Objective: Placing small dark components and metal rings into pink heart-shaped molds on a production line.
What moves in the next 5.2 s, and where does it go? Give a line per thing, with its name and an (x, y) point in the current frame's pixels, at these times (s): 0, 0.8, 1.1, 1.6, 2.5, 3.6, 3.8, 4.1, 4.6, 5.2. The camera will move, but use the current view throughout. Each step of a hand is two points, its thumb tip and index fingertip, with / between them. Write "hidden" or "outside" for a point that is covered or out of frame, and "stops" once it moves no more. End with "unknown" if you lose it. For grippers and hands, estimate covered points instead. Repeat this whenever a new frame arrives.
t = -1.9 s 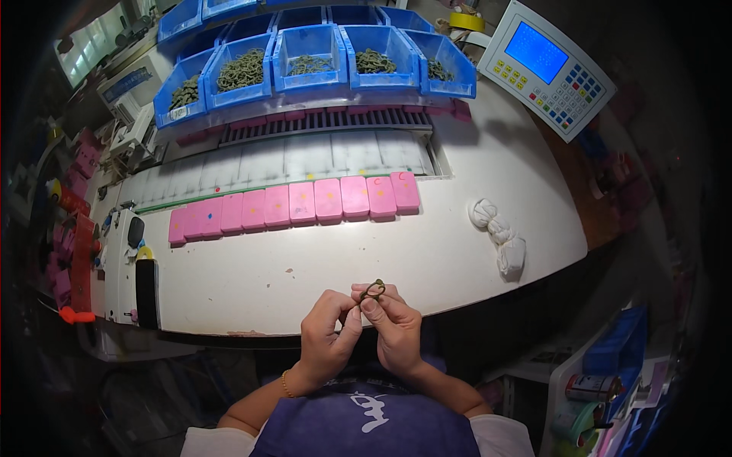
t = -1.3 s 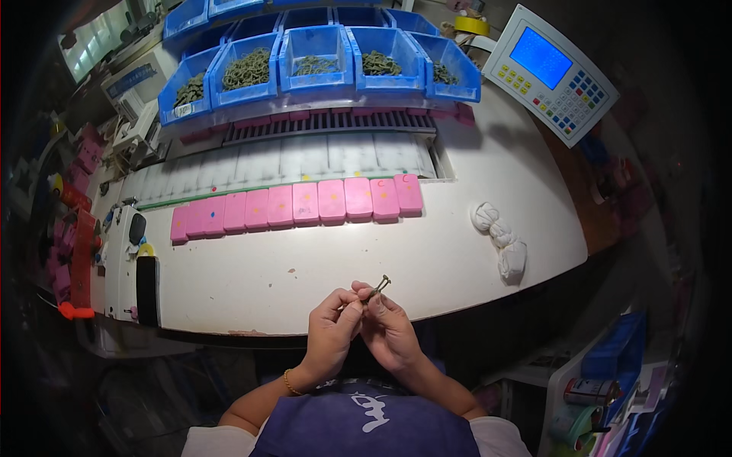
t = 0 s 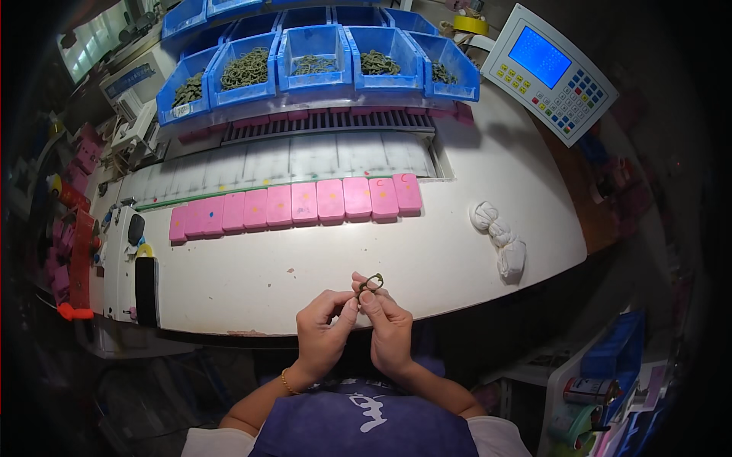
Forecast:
dark green wax ring: (372, 283) (376, 282) (377, 284) (392, 273) hidden hidden hidden hidden hidden hidden
white drawer of dark wax parts: hidden (265, 341) (242, 343) (241, 354) stops
pink mold with yellow cavity: (406, 193) (406, 193) (406, 193) (406, 193) (409, 192) (343, 302) (343, 300) (327, 289) (342, 291) (318, 294)
left hand: (354, 302)/(358, 296) (317, 345)/(317, 343) (294, 346)/(292, 343) (299, 350)/(296, 350) (297, 365)/(303, 360) (349, 319)/(340, 282) (342, 319)/(339, 280) (335, 311)/(326, 271) (350, 310)/(338, 274) (286, 277)/(317, 264)
right hand: (365, 298)/(353, 287) (370, 289)/(374, 278) (373, 290)/(378, 278) (386, 284)/(379, 275) (399, 220)/(406, 171) (332, 328)/(336, 275) (332, 318)/(336, 272) (322, 308)/(339, 285) (338, 305)/(341, 264) (345, 303)/(333, 282)

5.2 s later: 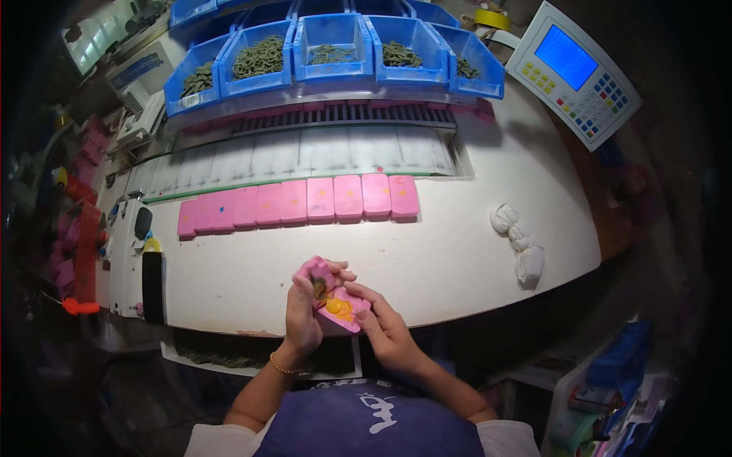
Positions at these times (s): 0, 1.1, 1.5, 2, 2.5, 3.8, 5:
pink mold with yellow cavity: (334, 297) (325, 302) (336, 309) (317, 300) (342, 305) (348, 295) (372, 314)
dark green wax ring: (320, 286) (317, 292) (331, 301) (384, 258) stops
white knotted cloth pouch: (520, 242) (520, 242) (520, 242) (520, 242) (402, 268) (483, 244) (483, 244)
left hand: (300, 278)/(333, 264) (288, 263)/(330, 264) (308, 270)/(341, 289) (290, 250)/(340, 269) (316, 252)/(362, 265) (313, 246)/(357, 256) (372, 326)/(372, 299)
right hand: (361, 306)/(349, 283) (340, 303)/(333, 281) (342, 295)/(340, 286) (444, 238)/(443, 216) (423, 296)/(398, 277) (418, 309)/(410, 278) (374, 325)/(381, 299)

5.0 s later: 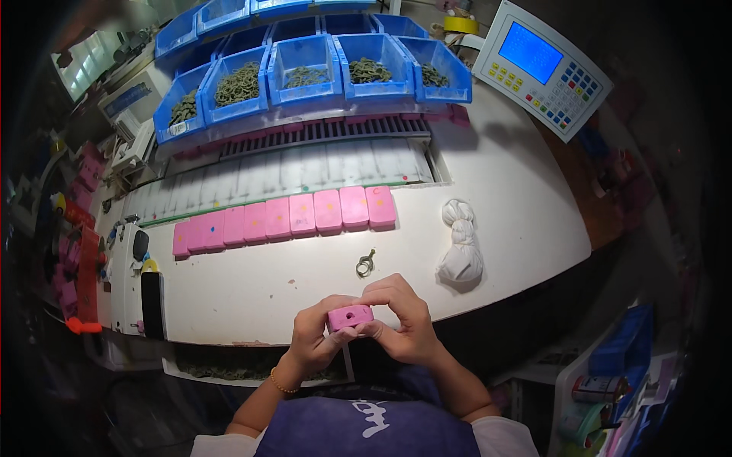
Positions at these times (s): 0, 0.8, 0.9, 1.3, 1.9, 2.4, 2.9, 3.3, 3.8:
pink mold with yellow cavity: (350, 318) (259, 190) (264, 162) (221, 173) stops
dark green wax ring: (365, 265) (365, 265) (365, 265) (364, 265) (353, 280) (362, 283) (365, 288) (357, 309) (370, 280)
left hand: (353, 329)/(354, 305) (264, 197)/(249, 179) (266, 169)/(253, 155) (264, 219)/(258, 208) (354, 298)/(359, 289) (342, 301)/(362, 311) (346, 307)/(358, 313) (351, 310)/(355, 313) (301, 361)/(292, 362)
right hand: (356, 329)/(360, 303) (387, 299)/(387, 294) (388, 299)/(388, 294) (388, 261)/(376, 246) (362, 293)/(353, 295) (363, 290)/(352, 304) (363, 298)/(353, 299) (355, 309)/(351, 301) (370, 285)/(374, 278)

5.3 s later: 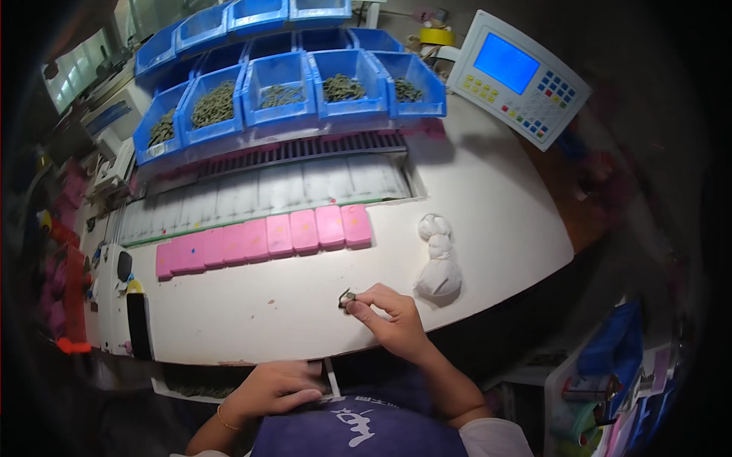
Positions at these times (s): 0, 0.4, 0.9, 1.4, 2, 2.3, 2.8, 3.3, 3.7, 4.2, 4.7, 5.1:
dark green wax ring: (347, 299) (308, 347) (296, 357) (296, 352) (294, 345) (298, 346) (297, 347) (298, 347) (298, 347) (296, 347) (296, 345) (298, 350)
left hand: (315, 386)/(321, 364) (305, 364)/(299, 351) (301, 367)/(294, 363) (299, 363)/(295, 360) (301, 355)/(295, 348) (301, 356)/(296, 349) (300, 358)/(298, 351) (301, 358)/(297, 352) (301, 358)/(297, 353) (300, 357)/(300, 349) (299, 355)/(300, 348) (296, 358)/(293, 352)
right hand: (352, 308)/(350, 303) (314, 344)/(308, 348) (303, 358)/(298, 363) (303, 358)/(296, 371) (309, 351)/(297, 343) (304, 365)/(299, 342) (303, 364)/(301, 341) (303, 363)/(300, 340) (304, 362)/(300, 340) (304, 362)/(300, 341) (308, 351)/(304, 332) (308, 356)/(301, 346)

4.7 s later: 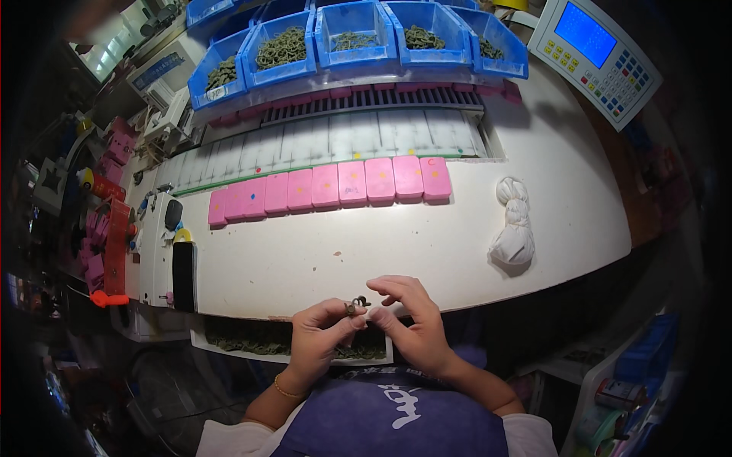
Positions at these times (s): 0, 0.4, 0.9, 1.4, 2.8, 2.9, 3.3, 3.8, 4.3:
pink mold with blue core: (435, 178) (435, 178) (435, 178) (435, 178) (438, 178) (446, 190) (391, 286) (392, 287) (378, 291)
dark green wax ring: hidden hidden hidden hidden hidden hidden hidden (397, 282) (381, 293)
left hand: (359, 316)/(361, 309) (356, 320)/(354, 313) (361, 321)/(358, 312) (363, 322)/(361, 311) (353, 295)/(356, 292) (353, 289)/(361, 283) (405, 307)/(404, 267) (408, 309)/(388, 273) (368, 280)/(359, 276)
right hand: (371, 313)/(369, 291) (370, 318)/(364, 306) (372, 311)/(366, 297) (373, 309)/(362, 294) (435, 200)/(428, 150) (438, 219)/(434, 165) (404, 311)/(400, 256) (418, 271)/(391, 265) (376, 277)/(371, 264)

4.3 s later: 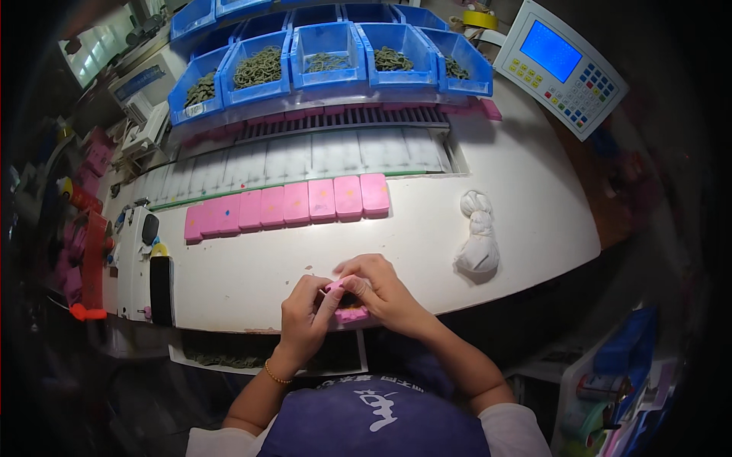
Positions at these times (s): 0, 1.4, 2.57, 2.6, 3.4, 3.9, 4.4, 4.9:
white knotted cloth pouch: (477, 234) (477, 234) (477, 234) (477, 234) (477, 234) (477, 234) (477, 234) (430, 215)
pink mold with blue core: (347, 302) (357, 283) (353, 279) (355, 279) (353, 282) (335, 295) (344, 283) (341, 269)
dark green wax ring: (349, 302) (359, 281) (359, 284) (360, 285) (373, 242) stops
left hand: (336, 291)/(328, 288) (358, 301)/(360, 266) (344, 276)/(343, 286) (346, 276)/(343, 286) (343, 277)/(333, 289) (300, 260)/(337, 261) (303, 234)/(349, 254) (327, 220)/(362, 245)
right hand: (344, 288)/(339, 277) (396, 237)/(371, 262) (355, 292)/(353, 272) (355, 294)/(353, 273) (372, 263)/(384, 242) (358, 309)/(362, 293) (362, 313)/(380, 306) (435, 258)/(421, 229)

